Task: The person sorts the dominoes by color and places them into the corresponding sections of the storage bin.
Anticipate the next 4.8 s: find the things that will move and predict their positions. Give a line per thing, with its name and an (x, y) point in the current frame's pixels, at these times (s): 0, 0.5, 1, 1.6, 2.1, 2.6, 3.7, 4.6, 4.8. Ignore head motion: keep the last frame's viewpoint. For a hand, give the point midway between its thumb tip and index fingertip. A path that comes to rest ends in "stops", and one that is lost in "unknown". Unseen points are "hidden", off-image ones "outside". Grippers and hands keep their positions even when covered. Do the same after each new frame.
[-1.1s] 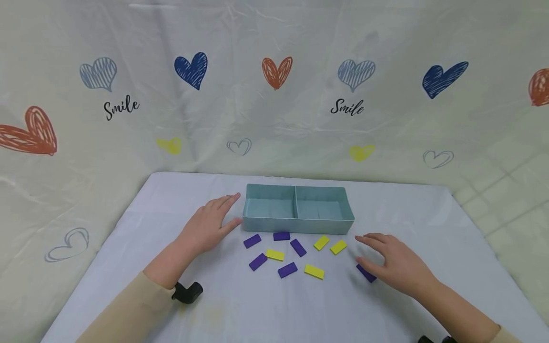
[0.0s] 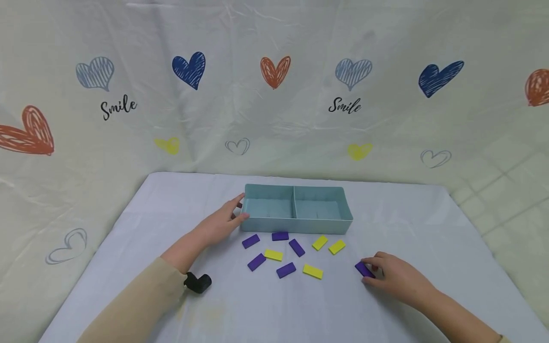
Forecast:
purple domino: (365, 271) (364, 270) (364, 267) (362, 247) (353, 224) (320, 205) (262, 201) (255, 207) (254, 208)
right hand: (370, 277) (371, 277) (372, 272) (370, 251) (362, 229) (329, 208) (269, 202) (263, 208) (263, 208)

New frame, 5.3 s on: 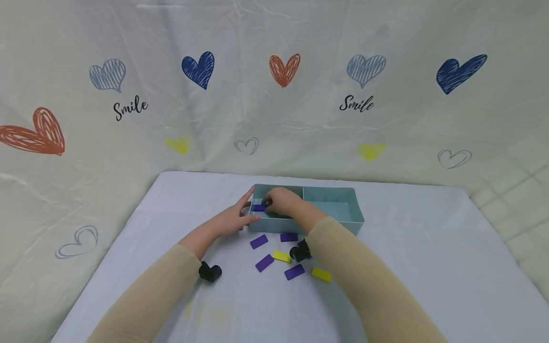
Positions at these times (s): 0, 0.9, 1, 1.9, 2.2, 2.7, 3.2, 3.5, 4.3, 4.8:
purple domino: (305, 249) (305, 249) (305, 249) (305, 249) (305, 249) (305, 249) (306, 249) (307, 249) (310, 247) (315, 237)
right hand: (271, 208) (275, 196) (277, 196) (310, 222) (317, 233) (315, 249) (312, 255) (313, 254) (321, 250) (328, 240)

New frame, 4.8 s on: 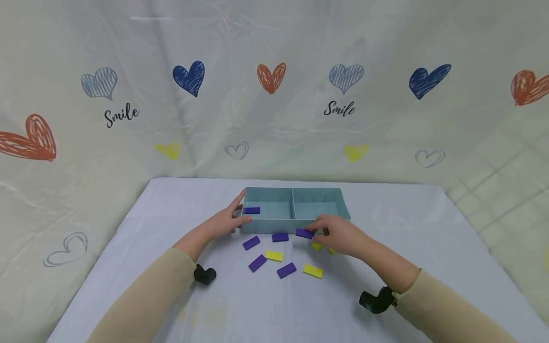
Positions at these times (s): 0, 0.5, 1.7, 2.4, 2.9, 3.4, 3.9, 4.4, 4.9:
purple domino: (305, 233) (294, 210) (266, 206) stops
right hand: (317, 237) (306, 213) (276, 206) stops

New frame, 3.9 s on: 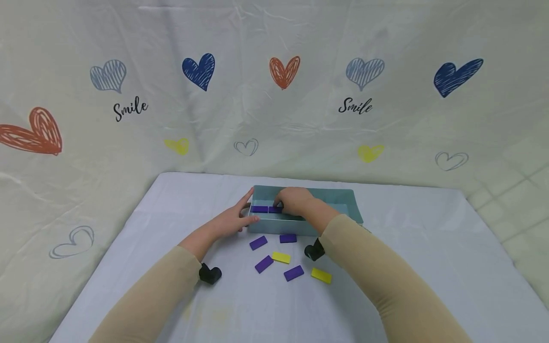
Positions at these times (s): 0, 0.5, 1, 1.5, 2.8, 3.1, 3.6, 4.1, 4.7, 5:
purple domino: (288, 238) (288, 238) (288, 238) (288, 238) (288, 238) (288, 239) (291, 244) (293, 247) stops
right hand: (286, 210) (284, 210) (282, 208) (290, 207) (300, 246) (298, 248) (302, 255) stops

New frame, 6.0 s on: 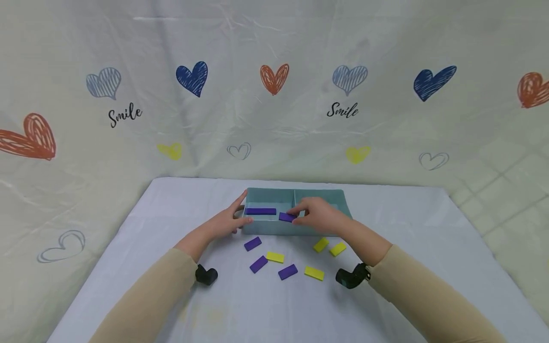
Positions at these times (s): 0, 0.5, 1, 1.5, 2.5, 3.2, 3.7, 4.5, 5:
purple domino: (287, 217) (269, 206) (257, 208) stops
right hand: (297, 220) (278, 209) (266, 209) (263, 208) (263, 207) (272, 203) (283, 214) (299, 254) (299, 269)

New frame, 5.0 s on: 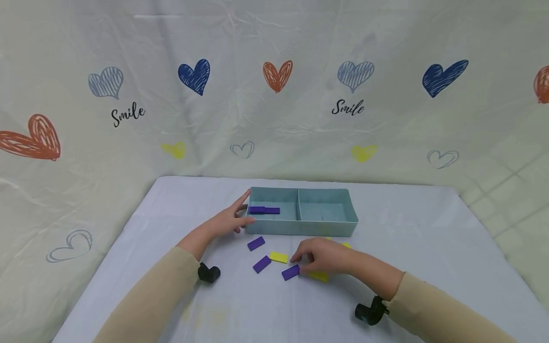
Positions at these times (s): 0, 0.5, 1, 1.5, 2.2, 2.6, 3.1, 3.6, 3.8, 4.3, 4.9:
purple domino: (291, 272) (291, 272) (292, 272) (296, 258) (289, 212) (278, 203) (273, 204) (272, 208) stops
right hand: (302, 270) (299, 275) (300, 275) (304, 261) (296, 215) (286, 204) (281, 205) stops

